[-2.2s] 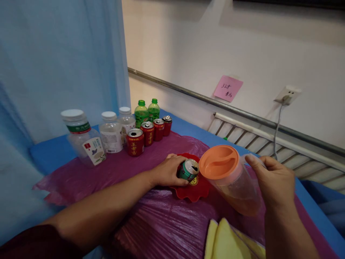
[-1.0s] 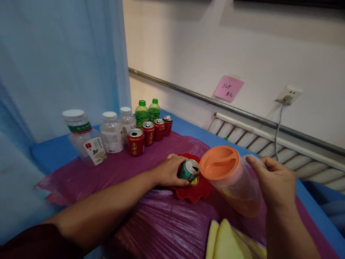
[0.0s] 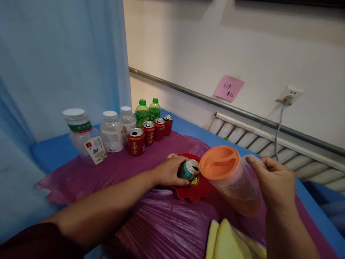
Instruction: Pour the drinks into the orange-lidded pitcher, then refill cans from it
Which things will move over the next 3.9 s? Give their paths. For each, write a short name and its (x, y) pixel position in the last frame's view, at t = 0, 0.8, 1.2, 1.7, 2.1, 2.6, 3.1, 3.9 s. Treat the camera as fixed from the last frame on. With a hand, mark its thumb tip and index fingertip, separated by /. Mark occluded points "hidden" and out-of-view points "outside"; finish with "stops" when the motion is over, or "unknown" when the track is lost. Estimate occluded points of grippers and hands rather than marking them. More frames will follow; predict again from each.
clear pitcher with orange lid: (232, 181) (231, 181) (231, 181) (230, 181) (230, 181) (228, 180) (232, 170) hidden
green drink can: (189, 170) (189, 171) (189, 170) (189, 171) (189, 171) (188, 170) (188, 165) (196, 164)
left hand: (191, 186)/(193, 167) (190, 186)/(192, 167) (190, 186)/(192, 167) (190, 186)/(192, 167) (190, 186)/(192, 167) (189, 185)/(193, 166) (190, 178)/(189, 156) (191, 175)/(191, 154)
right hand: (246, 157)/(257, 173) (246, 157)/(257, 173) (245, 157)/(255, 173) (245, 158)/(256, 173) (245, 157)/(256, 173) (245, 156)/(254, 173) (265, 154)/(264, 167) unknown

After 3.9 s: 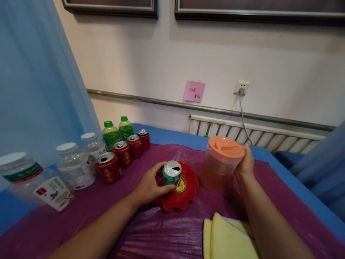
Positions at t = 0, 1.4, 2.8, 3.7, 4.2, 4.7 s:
green drink can: (171, 175) (174, 176) hidden (268, 165) stops
red drink can: (109, 168) (109, 168) (109, 168) (109, 168) (105, 172) (159, 152)
left hand: (175, 186)/(172, 164) (178, 189)/(173, 165) (170, 176)/(170, 171) (172, 183)/(175, 182) unknown

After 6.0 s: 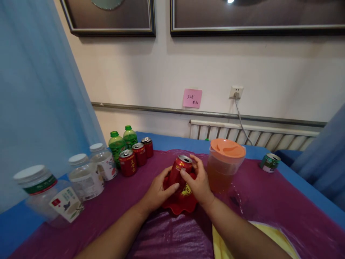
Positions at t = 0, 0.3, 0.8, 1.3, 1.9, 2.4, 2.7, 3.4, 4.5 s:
clear pitcher with orange lid: (224, 166) (224, 166) (224, 166) (224, 166) (223, 164) (223, 165) (220, 164) (219, 172) (218, 177)
red drink can: (180, 173) (180, 174) (179, 173) (175, 174) (176, 176) (176, 177) (177, 179) (181, 181) (183, 182)
left hand: (179, 185)/(178, 168) (178, 183)/(179, 170) (179, 185)/(178, 169) (178, 182)/(176, 169) (179, 182)/(175, 166) (181, 184)/(178, 169) (182, 187)/(179, 170) (183, 195)/(181, 177) (183, 198)/(182, 177)
right hand: (181, 172)/(189, 157) (179, 174)/(188, 157) (178, 176)/(186, 158) (193, 170)/(196, 153) (247, 144)/(242, 149) (245, 147)/(237, 152) (242, 142)/(242, 154) (234, 143)/(239, 154) (224, 147)/(234, 158)

